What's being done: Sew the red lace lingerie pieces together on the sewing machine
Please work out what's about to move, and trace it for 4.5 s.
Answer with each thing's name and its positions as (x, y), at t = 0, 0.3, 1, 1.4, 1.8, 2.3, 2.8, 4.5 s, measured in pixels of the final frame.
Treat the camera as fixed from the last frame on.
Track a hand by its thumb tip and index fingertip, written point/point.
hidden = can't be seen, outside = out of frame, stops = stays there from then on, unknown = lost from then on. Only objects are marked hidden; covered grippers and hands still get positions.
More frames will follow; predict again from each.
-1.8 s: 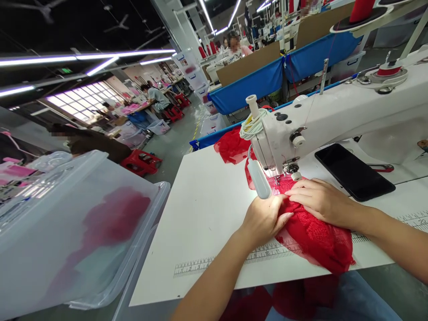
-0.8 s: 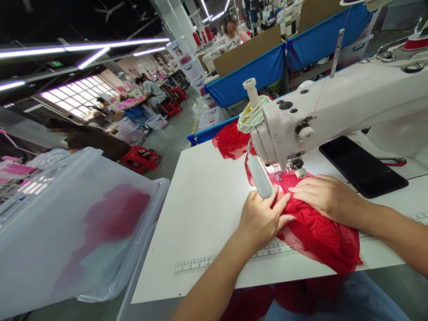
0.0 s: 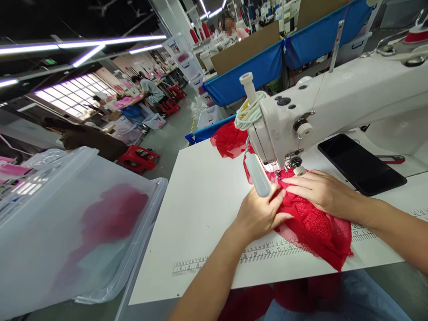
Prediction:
red lace lingerie piece: (311, 221) (310, 222) (311, 221) (310, 220) (307, 214) (309, 216) (310, 217) (303, 207)
left hand: (295, 216)/(285, 191) (291, 207)/(282, 203) (295, 220)/(287, 194) (294, 216)/(286, 193) (288, 210)/(283, 188) (300, 218)/(283, 191) (298, 217)/(284, 188) (297, 234)/(292, 210)
right hand: (303, 189)/(286, 192) (303, 195)/(302, 206) (310, 192)/(302, 202) (308, 194)/(299, 201) (306, 186)/(295, 194) (306, 187)/(297, 196) unknown

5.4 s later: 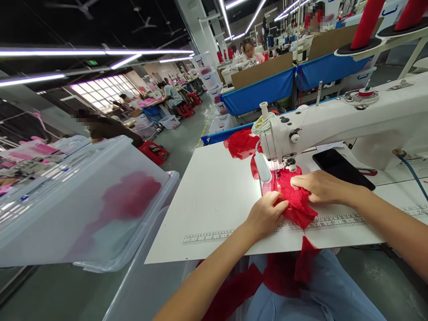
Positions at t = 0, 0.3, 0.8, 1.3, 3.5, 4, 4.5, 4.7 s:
red lace lingerie piece: (292, 194) (289, 193) (291, 185) (290, 186) (292, 198) stops
red lace lingerie piece: (301, 265) (301, 265) (307, 248) (313, 245) (310, 238) stops
left hand: (282, 208)/(285, 205) (273, 192)/(277, 197) (273, 180)/(274, 185) (277, 182)/(272, 185) (278, 209)/(280, 192) (287, 210)/(282, 191) (284, 206)/(280, 189) (284, 205)/(278, 188)
right hand: (311, 192)/(302, 194) (310, 194)/(298, 198) (295, 179)/(293, 181) (293, 187)/(293, 180) (293, 189)/(285, 190) unknown

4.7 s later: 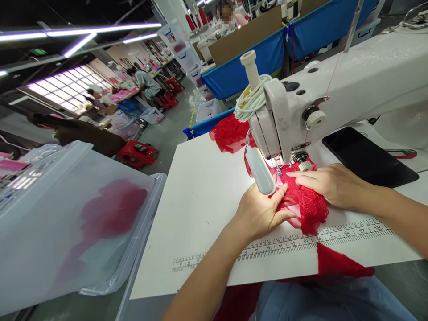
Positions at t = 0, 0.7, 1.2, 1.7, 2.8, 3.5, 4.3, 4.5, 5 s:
red lace lingerie piece: (300, 198) (303, 198) (303, 196) (302, 194) (303, 194) (302, 192) (302, 189) stops
left hand: (297, 215)/(284, 186) (306, 220)/(290, 187) (304, 222)/(289, 188) (301, 218)/(287, 186) (304, 218)/(291, 188) (306, 221)/(290, 188) (302, 217)/(288, 186) stops
right hand: (304, 182)/(294, 183) (304, 181)/(310, 191) (304, 178)/(313, 189) (305, 177)/(312, 188) (305, 181)/(314, 192) (304, 179)/(315, 191) (312, 175)/(309, 187) (310, 174)/(316, 189) (307, 173)/(313, 186)

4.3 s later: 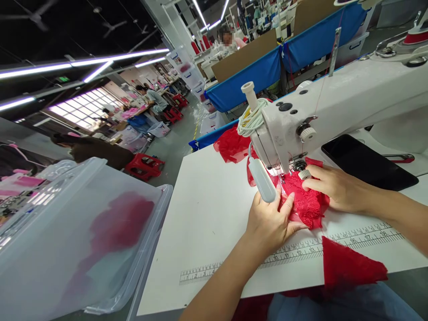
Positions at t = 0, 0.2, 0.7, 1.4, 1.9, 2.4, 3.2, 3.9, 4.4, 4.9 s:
red lace lingerie piece: (304, 196) (305, 197) (303, 195) (300, 198) (293, 185) (295, 188) (294, 186) (301, 191) (303, 196) (303, 196)
red lace lingerie piece: (348, 265) (348, 265) (348, 265) (348, 265) (325, 261) (332, 261) stops
left hand: (306, 224)/(291, 194) (307, 225)/(292, 195) (306, 223)/(291, 190) (282, 201)/(291, 206) (281, 187)/(282, 195) (290, 197)/(283, 203) (291, 195)/(289, 202) (286, 197)/(288, 192) (295, 213)/(296, 203) (312, 235)/(293, 200)
right hand: (312, 182)/(311, 194) (311, 181)/(318, 195) (308, 181)/(315, 193) (310, 193)/(292, 190) (301, 187)/(305, 193) (300, 185)/(308, 191) (312, 183)/(316, 192) (285, 200)/(277, 193) (307, 184)/(309, 195) (308, 184)/(307, 196)

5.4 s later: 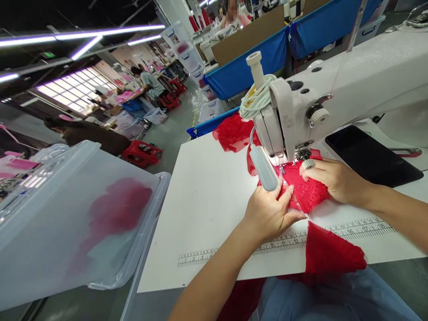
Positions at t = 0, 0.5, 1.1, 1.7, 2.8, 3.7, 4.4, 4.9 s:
red lace lingerie piece: (302, 186) (301, 185) (298, 185) (296, 181) (291, 175) (294, 180) (295, 181) (293, 177)
red lace lingerie piece: (331, 251) (331, 251) (331, 251) (331, 251) (320, 241) (327, 249) stops
left hand: (306, 217)/(291, 187) (305, 214)/(287, 184) (303, 215)/(287, 183) (286, 191)/(289, 187) (292, 187)/(293, 187) (307, 214)/(300, 202) (312, 223)/(296, 195) (308, 215)/(292, 188)
right hand: (310, 173)/(309, 186) (316, 175)/(300, 181) (319, 174)/(306, 181) (314, 184)/(298, 188) (297, 183)/(296, 187) (321, 180)/(314, 191) (318, 178)/(313, 189) (313, 173)/(310, 185)

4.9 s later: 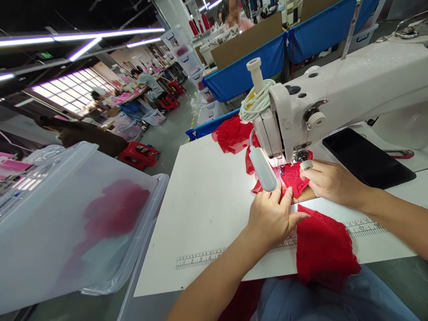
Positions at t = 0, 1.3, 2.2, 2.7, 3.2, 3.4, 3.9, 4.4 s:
red lace lingerie piece: (292, 178) (287, 173) (290, 172) (289, 173) (287, 172) (286, 171) (287, 168) (283, 168)
red lace lingerie piece: (324, 245) (318, 239) (317, 239) (318, 240) (316, 239) (315, 238) (314, 234) (310, 232)
left hand: (307, 216)/(290, 189) (312, 217)/(287, 184) (305, 208)/(284, 193) (302, 208)/(288, 183) (303, 208)/(287, 184) (302, 206)/(286, 183) (300, 204)/(285, 183) (293, 199)/(282, 181)
right hand: (310, 174)/(308, 186) (307, 177)/(304, 186) (303, 178)/(297, 181) (302, 186)/(289, 188) (301, 185)/(292, 187) (300, 183)/(295, 186) (302, 180)/(291, 181) (301, 180)/(291, 182)

